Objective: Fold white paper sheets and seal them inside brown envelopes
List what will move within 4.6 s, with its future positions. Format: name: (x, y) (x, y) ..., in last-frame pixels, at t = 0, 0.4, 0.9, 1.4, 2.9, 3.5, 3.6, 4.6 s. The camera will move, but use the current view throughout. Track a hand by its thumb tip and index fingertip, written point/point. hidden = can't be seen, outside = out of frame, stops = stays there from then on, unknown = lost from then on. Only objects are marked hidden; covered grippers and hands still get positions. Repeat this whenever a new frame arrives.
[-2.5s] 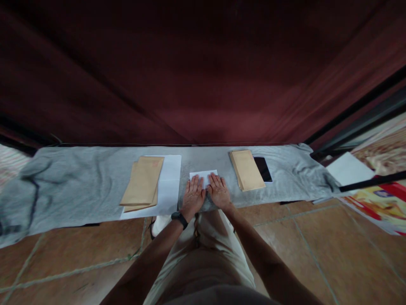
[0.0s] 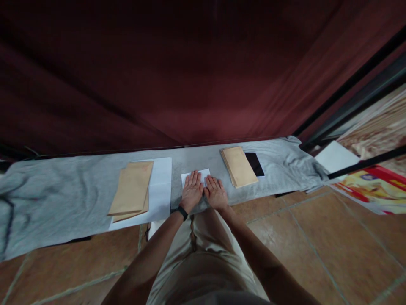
left hand: (201, 185)/(200, 174) (197, 184)/(194, 173) (189, 186)/(183, 176) (185, 183)/(182, 175) (186, 185)/(182, 171) (185, 182)/(184, 169) (185, 182)/(184, 169) (197, 190)/(190, 179)
right hand: (205, 189)/(205, 179) (205, 190)/(206, 179) (205, 189)/(206, 178) (205, 189)/(206, 179) (215, 186)/(214, 175) (201, 186)/(200, 178) (201, 186)/(201, 177) (205, 182)/(207, 172)

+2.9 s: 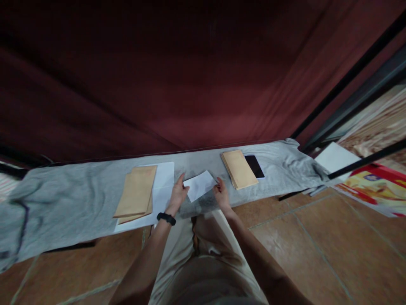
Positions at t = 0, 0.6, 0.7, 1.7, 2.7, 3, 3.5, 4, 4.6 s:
left hand: (189, 187)/(184, 175) (187, 184)/(186, 172) (187, 184)/(186, 173) (198, 192)/(192, 181) (195, 194)/(190, 183) (196, 195)/(193, 183) (206, 206)/(203, 191) (206, 207)/(206, 193) (205, 206)/(203, 195)
right hand: (216, 188)/(215, 177) (203, 189)/(201, 181) (203, 188)/(202, 180) (206, 184)/(208, 175) (202, 188)/(201, 180) (203, 189)/(202, 179) (205, 188)/(205, 178) (210, 187)/(210, 178) (196, 188)/(194, 181)

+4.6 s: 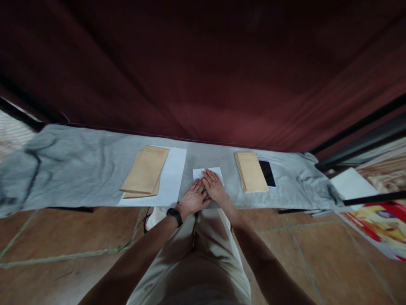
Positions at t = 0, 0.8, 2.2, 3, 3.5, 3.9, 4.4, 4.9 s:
folded white paper: (208, 178) (207, 178) (216, 180) stops
left hand: (211, 201)/(210, 189) (211, 200)/(214, 187) (200, 189)/(201, 173) (206, 191)/(208, 182) (208, 189)/(210, 178) (212, 185)/(208, 173) (214, 187)/(207, 174) (207, 188)/(204, 176)
right hand: (204, 181)/(203, 173) (221, 177)/(220, 173) (205, 181)/(200, 176) (214, 183)/(215, 174) (219, 183)/(224, 174) stops

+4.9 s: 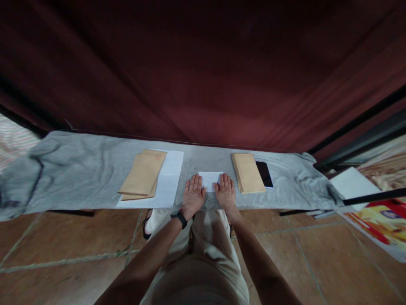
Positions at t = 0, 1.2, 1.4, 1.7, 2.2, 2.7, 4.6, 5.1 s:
brown envelope: hidden (140, 172) (131, 169) (143, 172) (174, 180) (195, 179) (203, 216) (207, 221)
left hand: (204, 189)/(200, 178) (135, 183)/(122, 176) (124, 179)/(120, 180) (159, 186)/(152, 189) (185, 196)/(179, 194) (192, 205)/(187, 201) (195, 224)/(212, 206) (192, 226)/(213, 212)
right hand: (216, 185)/(222, 175) (210, 191)/(208, 182) (210, 191)/(208, 182) (208, 188)/(208, 181) (198, 190)/(197, 189) (209, 188)/(207, 190) unknown

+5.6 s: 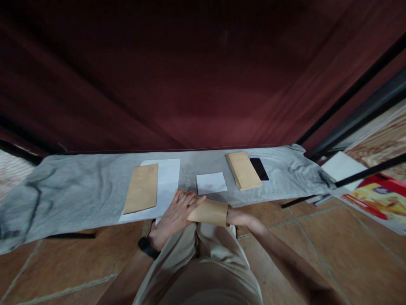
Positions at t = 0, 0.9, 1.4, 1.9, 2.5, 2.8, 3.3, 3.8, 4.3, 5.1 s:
folded white paper: (211, 183) (212, 182) (220, 177) (217, 187) (215, 183) (215, 186) hidden hidden hidden hidden
brown envelope: (202, 210) (180, 197) (179, 197) (181, 199) (191, 198) (192, 198) (195, 196) (207, 168) (201, 175) (200, 179)
left hand: (189, 216)/(203, 197) (177, 208)/(171, 188) (178, 207)/(171, 187) (179, 209)/(173, 189) (189, 208)/(183, 186) (190, 208)/(185, 186) (192, 204)/(185, 184) (194, 193)/(180, 183) (205, 191)/(202, 189) (195, 184)/(195, 177)
right hand: (215, 214)/(214, 210) (221, 183)/(223, 182) (231, 181)/(230, 181) (227, 188)/(229, 192) (210, 190)/(210, 197) (208, 193)/(208, 199) (211, 192)/(214, 182) (219, 185)/(219, 185) (213, 191)/(215, 190) (210, 196)/(205, 188)

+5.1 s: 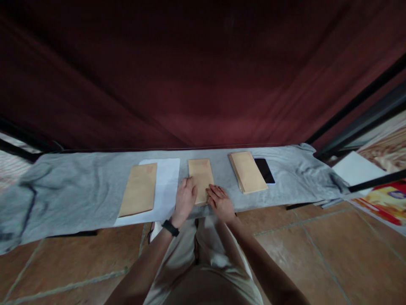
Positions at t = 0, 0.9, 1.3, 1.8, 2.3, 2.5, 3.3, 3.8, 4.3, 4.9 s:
left hand: (195, 186)/(195, 178) (208, 177)/(211, 169) (208, 190)/(212, 180) (208, 209)/(210, 195) (201, 208)/(205, 203) (200, 206)/(205, 203) (198, 206)/(200, 205) (196, 203)/(198, 202) (197, 205)/(201, 201) (208, 219)/(207, 202)
right hand: (211, 199)/(205, 190) (210, 198)/(206, 190) (212, 198)/(207, 193) (214, 199)/(208, 194) (210, 204)/(208, 198) (211, 202)/(208, 197) (212, 201)/(210, 202) (213, 200)/(210, 200) (213, 199)/(212, 199) (206, 210)/(201, 200)

